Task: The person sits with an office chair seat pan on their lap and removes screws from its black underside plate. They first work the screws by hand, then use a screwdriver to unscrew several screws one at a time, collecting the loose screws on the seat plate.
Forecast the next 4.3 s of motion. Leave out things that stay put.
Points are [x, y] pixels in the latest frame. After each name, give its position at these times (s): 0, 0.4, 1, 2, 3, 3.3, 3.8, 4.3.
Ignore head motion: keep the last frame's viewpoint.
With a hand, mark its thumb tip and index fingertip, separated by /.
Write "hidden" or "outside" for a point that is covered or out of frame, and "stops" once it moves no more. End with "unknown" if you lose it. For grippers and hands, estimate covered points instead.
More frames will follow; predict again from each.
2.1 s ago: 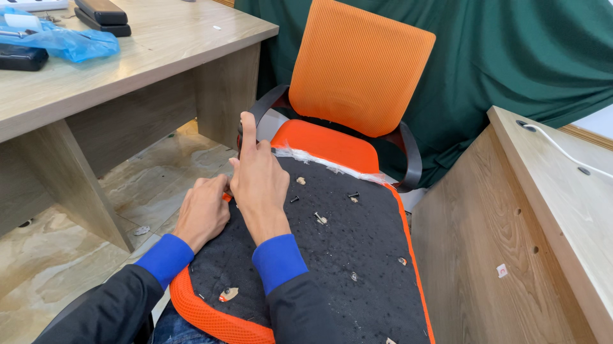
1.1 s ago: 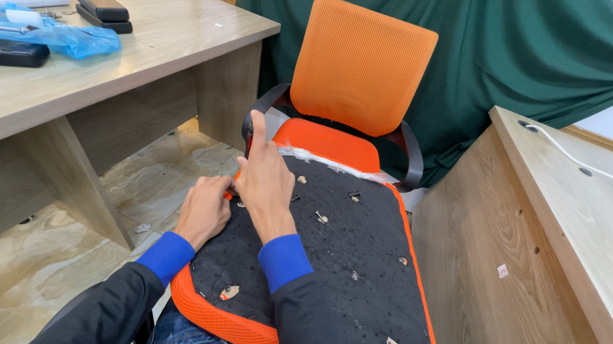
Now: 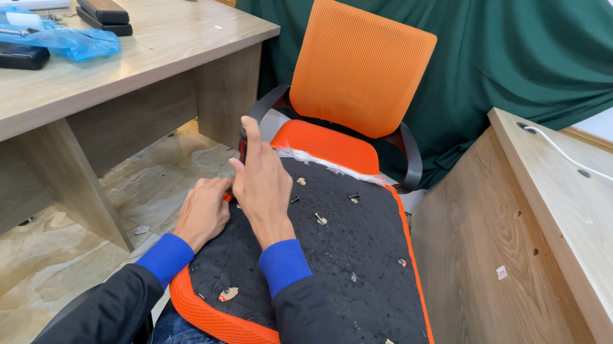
orange-edged black seat pan: [311, 254] [311, 254] [299, 245] [315, 240] stops
red and black screwdriver: [243, 147] [244, 148] [371, 210] [398, 216] [339, 214] [337, 212] [327, 218] [325, 206]
silver screw: [318, 217] [318, 217] [318, 217] [332, 217] [343, 218] [353, 214] [369, 209] [372, 214]
left hand: [221, 201]/[231, 189] [223, 200]/[229, 193] [232, 200]/[245, 196] [323, 214]/[329, 213] [331, 217]/[337, 211] [334, 215]/[333, 211] [329, 231]/[329, 200] [320, 218]/[324, 197]
right hand: [232, 162]/[248, 117] [234, 161]/[249, 119] [376, 202]/[404, 200] [398, 215]/[432, 226] [332, 223]/[340, 204] [334, 219]/[338, 204] [364, 208]/[363, 203] [372, 212]/[375, 205]

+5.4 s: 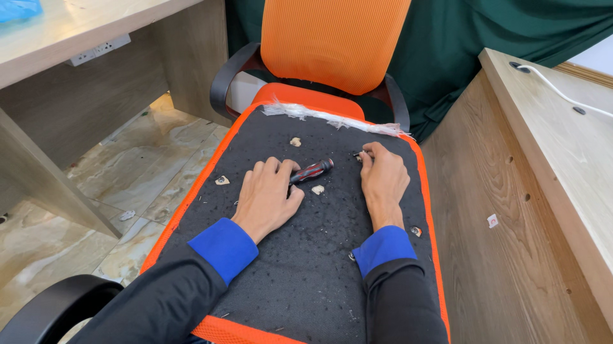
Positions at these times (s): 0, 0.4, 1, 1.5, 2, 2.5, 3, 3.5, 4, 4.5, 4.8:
red and black screwdriver: [299, 177] [301, 178] [300, 178] [298, 177] [297, 177] [296, 177] [305, 172] [329, 153] [378, 150] [393, 153] [396, 148]
black screw: [355, 154] [355, 154] [355, 154] [355, 154] [371, 166] [357, 170] [343, 170] [333, 170] [325, 170] stops
left hand: [295, 190]/[295, 171] [296, 192]/[296, 173] [295, 192]/[295, 172] [293, 191]/[293, 171] [293, 192]/[292, 172] [291, 192]/[291, 172] [302, 183]/[301, 168] [303, 190]/[290, 144] [304, 194]/[299, 170] [289, 183]/[281, 156] [290, 186]/[286, 164]
right hand: [363, 153]/[367, 147] [365, 157]/[366, 151] [364, 162]/[369, 146] [364, 160]/[363, 154] [370, 163]/[374, 157] [365, 168]/[363, 162] [334, 161]/[331, 157] [328, 153]/[328, 142] [365, 151]/[380, 146] [385, 148]/[394, 141] [393, 147]/[430, 135]

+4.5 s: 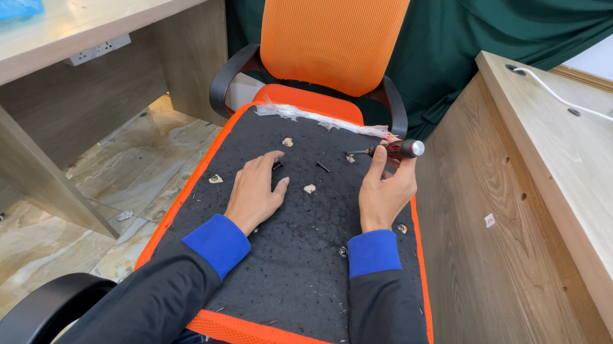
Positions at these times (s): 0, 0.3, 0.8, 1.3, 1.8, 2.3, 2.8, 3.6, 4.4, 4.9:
red and black screwdriver: [388, 150] [391, 146] [376, 115] [376, 112] [367, 114] [358, 102] [363, 101] [372, 108] [375, 109] [368, 106]
right hand: [380, 145]/[389, 139] [388, 145]/[424, 133] [374, 109]/[403, 72] [374, 107]/[398, 70] [364, 111]/[382, 72] [354, 111]/[363, 64] [359, 109]/[375, 65] [367, 110]/[388, 66] [372, 111]/[392, 66] [360, 110]/[379, 72]

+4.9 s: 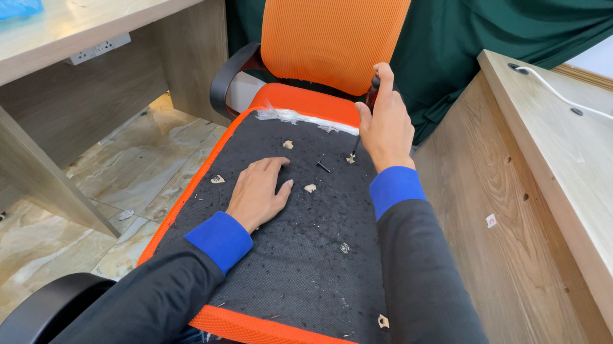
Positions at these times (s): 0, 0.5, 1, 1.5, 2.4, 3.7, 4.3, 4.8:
red and black screwdriver: [370, 105] [369, 103] [375, 103] [379, 103] [370, 97] [366, 102] [376, 105] [383, 110]
right hand: [362, 109]/[381, 71] [364, 107]/[381, 62] [368, 106]/[392, 64] [370, 109]/[396, 72] [364, 108]/[385, 63] [360, 113]/[381, 70] [367, 112]/[392, 74] [375, 115]/[401, 74]

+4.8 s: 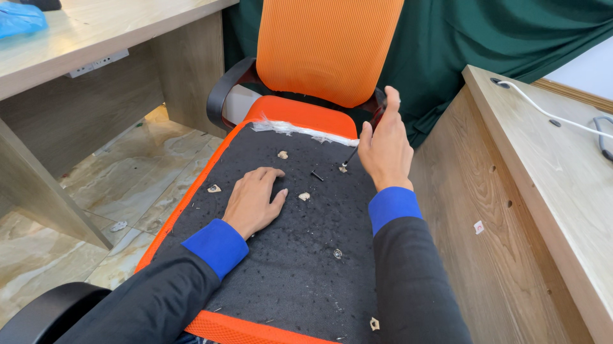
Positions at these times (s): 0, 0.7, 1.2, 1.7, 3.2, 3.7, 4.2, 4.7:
red and black screwdriver: [374, 119] [357, 118] [356, 118] [353, 124] [357, 117] [372, 123] [360, 116] [341, 110]
right hand: [367, 125]/[391, 86] [350, 125]/[368, 91] [351, 130]/[367, 92] [348, 136]/[362, 97] [351, 121]/[369, 85] [365, 128]/[392, 94] [351, 128]/[372, 90] [336, 121]/[349, 83]

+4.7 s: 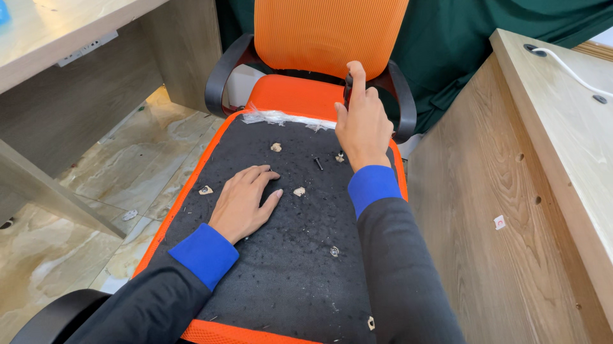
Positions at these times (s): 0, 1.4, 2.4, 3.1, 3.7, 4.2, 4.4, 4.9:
orange-edged black seat pan: [286, 217] [287, 214] [286, 215] [295, 205] stops
red and black screwdriver: [347, 97] [360, 95] [360, 97] [371, 89] [373, 103] [377, 108] [381, 107] [361, 97]
silver screw: [341, 155] [345, 151] [345, 152] [358, 147] [356, 154] stops
left hand: [278, 194]/[274, 177] [323, 185]/[318, 157] [323, 182]/[317, 162] [321, 184]/[317, 164] [315, 188]/[313, 174] stops
right hand: [341, 111]/[355, 66] [354, 107]/[369, 66] [352, 107]/[370, 64] [362, 107]/[380, 57] [367, 119]/[387, 73] [371, 120]/[393, 81] [375, 117]/[399, 77] [357, 112]/[370, 70]

